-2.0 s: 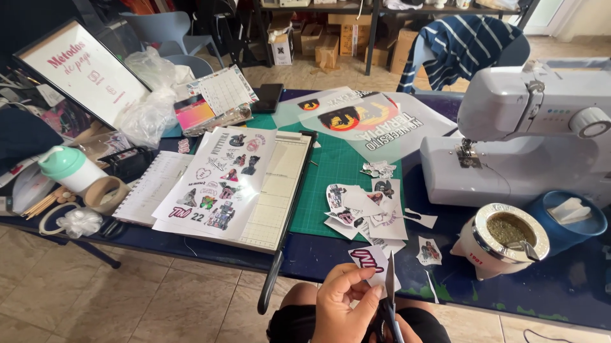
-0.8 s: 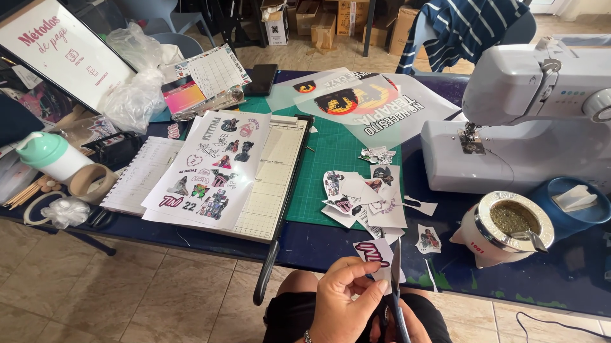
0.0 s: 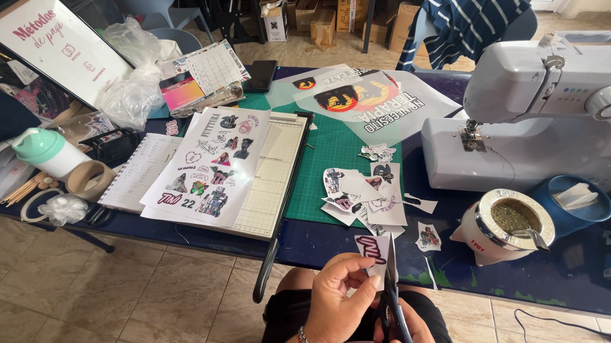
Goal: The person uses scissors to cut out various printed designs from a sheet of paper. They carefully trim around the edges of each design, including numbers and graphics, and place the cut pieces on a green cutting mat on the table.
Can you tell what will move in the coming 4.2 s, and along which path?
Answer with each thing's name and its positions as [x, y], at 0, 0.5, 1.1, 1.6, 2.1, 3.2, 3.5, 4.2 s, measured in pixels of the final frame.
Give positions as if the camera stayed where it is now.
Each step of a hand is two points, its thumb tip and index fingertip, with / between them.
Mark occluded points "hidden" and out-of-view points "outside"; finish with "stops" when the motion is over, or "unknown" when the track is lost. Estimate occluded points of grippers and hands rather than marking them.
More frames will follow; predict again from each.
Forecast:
left hand: [377, 277]/[376, 265] [373, 278]/[373, 261] [364, 273]/[365, 259] [357, 269]/[357, 254] [365, 259]/[361, 249] [374, 268]/[367, 258] [375, 269]/[366, 259] [370, 267]/[361, 256]
right hand: [392, 340]/[368, 300] [393, 339]/[371, 306] [383, 326]/[371, 312] [382, 327]/[371, 316] [379, 332]/[368, 320] [388, 323]/[370, 311] [390, 323]/[372, 308] [385, 329]/[370, 314]

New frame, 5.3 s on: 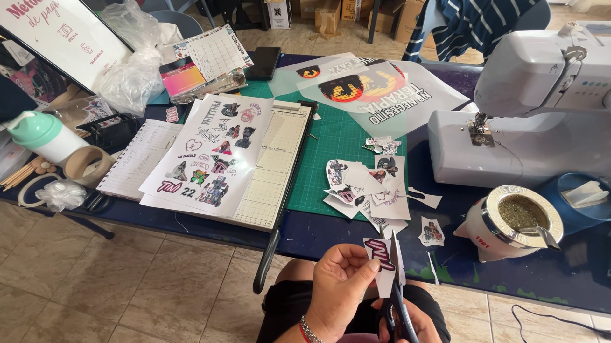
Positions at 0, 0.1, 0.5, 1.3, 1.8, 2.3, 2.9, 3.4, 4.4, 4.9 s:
pink TINI logo paper cutout: [380, 255] [379, 255] [376, 255] [379, 259] [383, 262] [381, 262] [377, 261] [379, 272] [378, 270] [374, 274]

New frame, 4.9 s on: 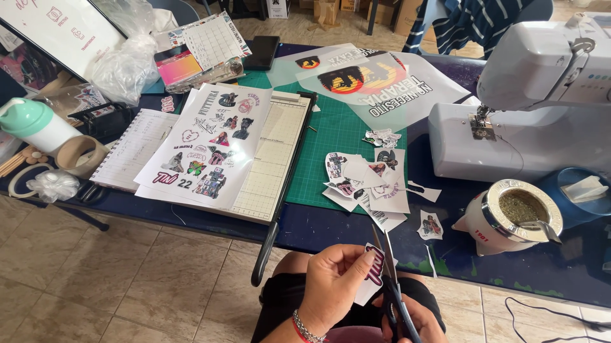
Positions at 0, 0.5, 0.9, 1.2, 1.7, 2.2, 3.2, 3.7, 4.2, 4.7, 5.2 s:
dark-handled scissors: [392, 288] [396, 289] [396, 291] [396, 291] [397, 292] [396, 291] [446, 268] [391, 310] [385, 309] stops
pink TINI logo paper cutout: [373, 268] [376, 269] [374, 269] [372, 268] [372, 266] [372, 265] [384, 299] [350, 293] [350, 299] [352, 294] [352, 294]
left hand: [373, 256]/[373, 256] [376, 263]/[370, 254] [374, 261]/[371, 253] [373, 261]/[371, 253] [374, 258]/[373, 252] [372, 258]/[371, 253] [382, 319]/[387, 280] [364, 293]/[363, 287] [368, 297]/[367, 299] [366, 292]/[363, 289] [367, 293]/[365, 284]
right hand: [401, 337]/[373, 304] [396, 329]/[380, 313] [390, 329]/[381, 314] [399, 341]/[382, 315] [399, 339]/[385, 316] [395, 329]/[385, 316] [399, 299]/[410, 275] [383, 341]/[365, 311] outside/[363, 313] outside/[362, 311] outside/[363, 312]

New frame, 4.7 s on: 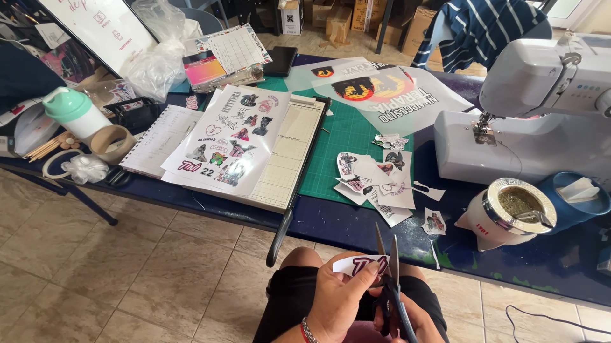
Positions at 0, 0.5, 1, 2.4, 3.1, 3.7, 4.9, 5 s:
pink TINI logo paper cutout: [365, 266] [365, 266] [362, 262] [366, 264] [361, 256] [357, 248] [362, 239] [363, 239]
left hand: [378, 263]/[375, 262] [379, 265]/[377, 258] [374, 260]/[376, 266] [378, 263]/[376, 259] [370, 257]/[372, 259] [361, 250]/[360, 257] [361, 256]/[358, 240] [360, 256]/[358, 241]
right hand: [393, 337]/[371, 291] [394, 336]/[372, 292] [396, 338]/[373, 298] [400, 334]/[376, 298] [401, 335]/[375, 300] [398, 334]/[373, 304] [396, 340]/[373, 309] [396, 342]/[372, 310]

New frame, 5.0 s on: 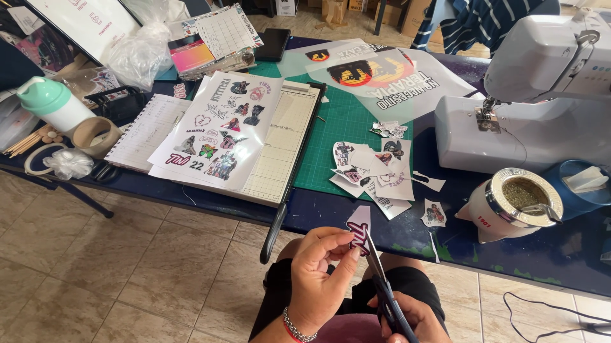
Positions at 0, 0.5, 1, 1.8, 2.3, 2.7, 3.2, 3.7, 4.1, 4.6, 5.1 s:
pink TINI logo paper cutout: [359, 234] [363, 232] [365, 236] [370, 241] [370, 242] [374, 246] [372, 245] stops
left hand: [355, 252]/[353, 237] [352, 250]/[347, 241] [351, 248]/[346, 243] [364, 255]/[355, 245] [365, 254]/[357, 247] [371, 256]/[359, 246] [374, 260]/[365, 244] [373, 258]/[363, 243] [370, 257]/[361, 242] [363, 244]/[361, 240] [366, 248]/[362, 242]

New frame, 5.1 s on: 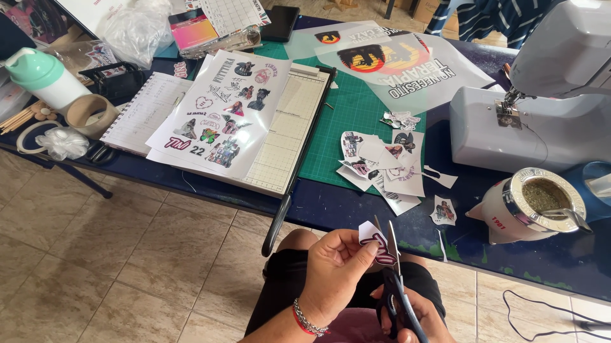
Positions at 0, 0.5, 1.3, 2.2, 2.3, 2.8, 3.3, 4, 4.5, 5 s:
pink TINI logo paper cutout: [376, 245] [375, 243] [372, 244] [369, 245] [374, 251] [376, 253] [378, 252] [377, 251] [380, 255] [382, 256]

